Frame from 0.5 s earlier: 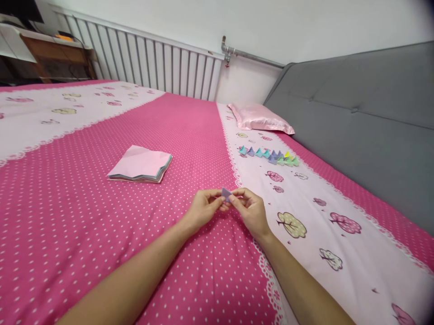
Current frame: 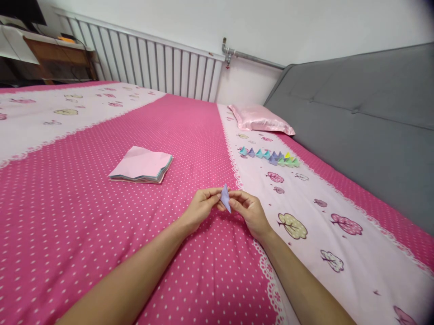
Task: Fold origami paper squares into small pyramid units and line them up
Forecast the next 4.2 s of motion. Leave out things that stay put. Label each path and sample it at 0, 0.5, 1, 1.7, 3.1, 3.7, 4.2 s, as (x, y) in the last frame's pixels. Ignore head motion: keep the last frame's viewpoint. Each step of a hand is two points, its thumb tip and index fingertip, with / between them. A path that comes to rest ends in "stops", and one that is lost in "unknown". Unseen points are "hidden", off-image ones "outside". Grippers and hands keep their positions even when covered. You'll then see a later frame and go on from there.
purple origami unit: (226, 199) (226, 201) (235, 201) (226, 195) (229, 198) (224, 201) (224, 203)
left hand: (226, 196)/(233, 193) (226, 197)/(234, 196) (240, 209)/(242, 199) (235, 205)/(236, 197) (236, 205)/(232, 208) (219, 202)/(224, 199) (222, 203)/(226, 202)

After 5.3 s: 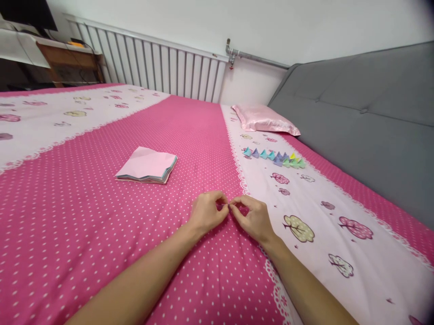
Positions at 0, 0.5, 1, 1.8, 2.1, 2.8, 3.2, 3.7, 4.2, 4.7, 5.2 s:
left hand: (226, 206)/(227, 206) (225, 205)/(227, 207) (223, 206)/(223, 206) (221, 204)/(222, 206) (217, 201)/(219, 202) (213, 199)/(212, 202) (214, 199)/(213, 202) (214, 200)/(213, 202) (219, 208)/(219, 205) (220, 206)/(219, 207) (219, 204)/(221, 207)
right hand: (234, 206)/(230, 206) (234, 204)/(228, 207) (233, 205)/(229, 207) (233, 205)/(229, 208) (235, 203)/(231, 206) (236, 205)/(233, 208) (234, 210)/(226, 206) (229, 214)/(222, 209) (229, 212)/(222, 208) (228, 208)/(224, 207) (227, 205)/(223, 201)

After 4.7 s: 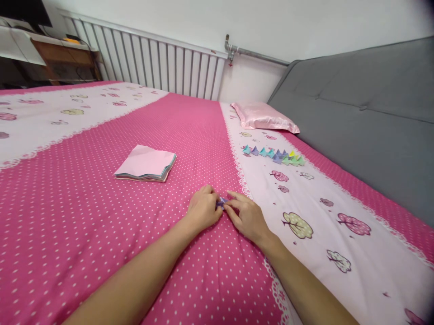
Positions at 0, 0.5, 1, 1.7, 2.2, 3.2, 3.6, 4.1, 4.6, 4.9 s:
purple origami unit: (221, 202) (222, 203) (222, 198) (227, 196) (227, 195) (228, 196) (225, 195) (224, 196) (229, 203) (233, 196)
left hand: (220, 204)/(218, 205) (218, 202)/(220, 205) (224, 200)/(224, 184) (231, 197)/(234, 192) (233, 195)/(236, 194) (235, 197)/(237, 193) (222, 184)/(230, 187) (215, 180)/(228, 186) (226, 186)/(235, 193) (237, 206)/(237, 197)
right hand: (227, 206)/(223, 205) (226, 203)/(222, 199) (231, 197)/(228, 197) (232, 200)/(228, 201) (234, 201)/(230, 198) (234, 201)/(230, 203) (227, 203)/(229, 189) (230, 202)/(230, 193) (232, 204)/(229, 203) (234, 199)/(235, 204)

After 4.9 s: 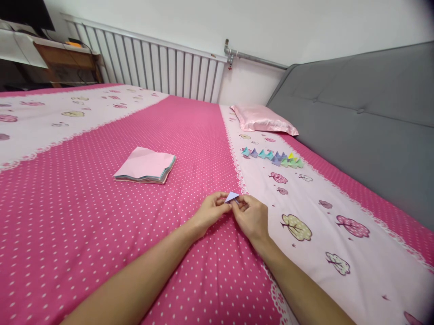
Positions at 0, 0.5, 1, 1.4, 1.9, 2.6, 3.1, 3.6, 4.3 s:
purple origami unit: (232, 198) (226, 202) (227, 205) (227, 207) (228, 208) (228, 207) (222, 200) (227, 192) (273, 156)
left hand: (236, 208)/(236, 199) (229, 202)/(229, 203) (230, 205)/(227, 207) (228, 208)/(226, 211) (230, 210)/(227, 213) (228, 209)/(226, 211) (225, 202)/(221, 202) (216, 190)/(219, 193) (221, 189)/(222, 197)
right hand: (233, 201)/(235, 206) (234, 202)/(231, 204) (228, 203)/(232, 197) (227, 204)/(231, 198) (232, 204)/(227, 207) (226, 209)/(224, 202) (228, 206)/(229, 198) (235, 201)/(231, 200) (280, 158)/(276, 158)

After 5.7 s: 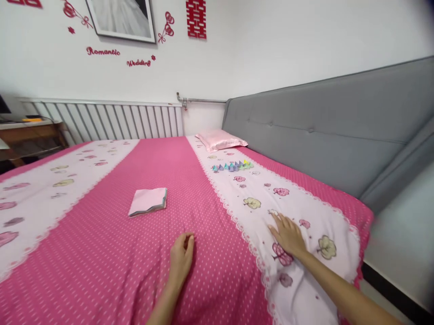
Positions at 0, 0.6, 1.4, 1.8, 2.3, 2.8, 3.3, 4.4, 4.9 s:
stack of paper squares with pink top sheet: (149, 200) (149, 200) (149, 200) (149, 200) (149, 200) (149, 200) (153, 201) (158, 227) (159, 227)
left hand: (193, 236)/(195, 236) (145, 310)/(133, 286) (145, 306)/(135, 285) (145, 304)/(135, 284) (156, 222)/(147, 211) (159, 208)/(154, 200) (162, 212)/(156, 203) (165, 242)/(166, 229) (166, 238)/(164, 233)

